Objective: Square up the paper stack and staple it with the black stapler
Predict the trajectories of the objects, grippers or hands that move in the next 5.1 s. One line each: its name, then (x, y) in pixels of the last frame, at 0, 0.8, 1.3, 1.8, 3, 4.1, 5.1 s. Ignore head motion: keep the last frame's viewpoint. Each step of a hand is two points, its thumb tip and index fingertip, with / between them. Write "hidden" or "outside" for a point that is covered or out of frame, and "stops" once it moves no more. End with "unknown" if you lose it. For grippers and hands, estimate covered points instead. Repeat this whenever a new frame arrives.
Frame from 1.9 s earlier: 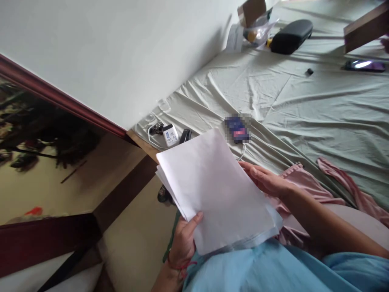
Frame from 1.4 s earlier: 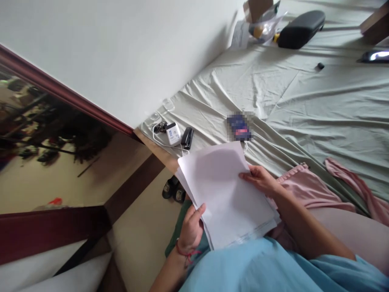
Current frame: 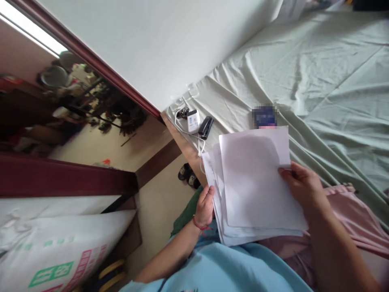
stack of white paper sheets: (254, 185) (250, 186) (248, 185) (246, 189) (243, 194) (235, 185) (242, 203)
right hand: (280, 172)/(274, 169) (271, 175)/(270, 176) (272, 172)/(274, 177) (268, 174)/(269, 178) (264, 172)/(265, 176) (256, 186)/(254, 189) (255, 183)/(253, 189)

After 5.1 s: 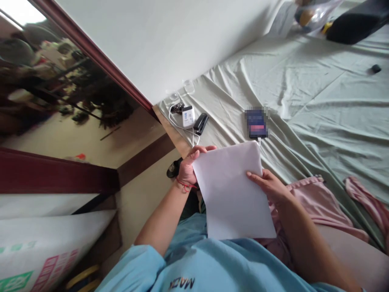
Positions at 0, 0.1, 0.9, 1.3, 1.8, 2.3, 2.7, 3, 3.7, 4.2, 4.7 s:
stack of white paper sheets: (235, 191) (233, 193) (233, 189) (230, 187) (230, 187) (227, 193) (226, 184) (224, 184) (225, 180) (224, 186) (229, 187)
left hand: (200, 152)/(204, 154) (202, 156)/(206, 156) (214, 183)/(216, 177) (215, 183)/(214, 172) (213, 183)/(213, 174) (207, 181)/(209, 187) (197, 173)/(203, 177) (191, 159)/(198, 158) (203, 179)/(208, 179) (199, 184)/(207, 187) (203, 188)/(202, 197)
right hand: (246, 174)/(244, 181) (246, 175)/(243, 182) (252, 167)/(246, 173) (259, 164)/(257, 150) (269, 148)/(263, 128) (250, 149)/(247, 152) (243, 159)/(243, 165) (241, 162)/(241, 167) (246, 173)/(242, 175) (245, 181)/(247, 187) (250, 184)/(253, 191)

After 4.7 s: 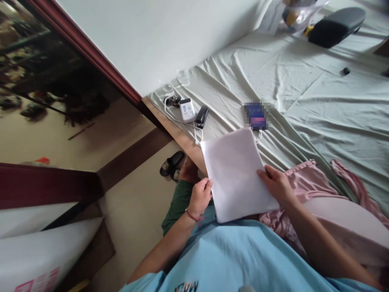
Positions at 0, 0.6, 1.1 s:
right hand: (258, 171)/(260, 178) (259, 174)/(260, 176) (265, 169)/(264, 171)

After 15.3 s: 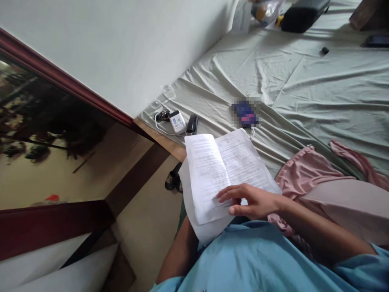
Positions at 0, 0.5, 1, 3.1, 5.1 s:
stack of white paper sheets: (226, 178) (228, 177) (235, 170) (244, 185) (237, 172)
black stapler: (192, 125) (192, 125) (192, 125) (192, 125) (202, 127)
right hand: (229, 215)/(217, 206) (214, 245)/(193, 246) (251, 189)/(255, 171) (221, 148)/(217, 150) (197, 127)/(202, 125)

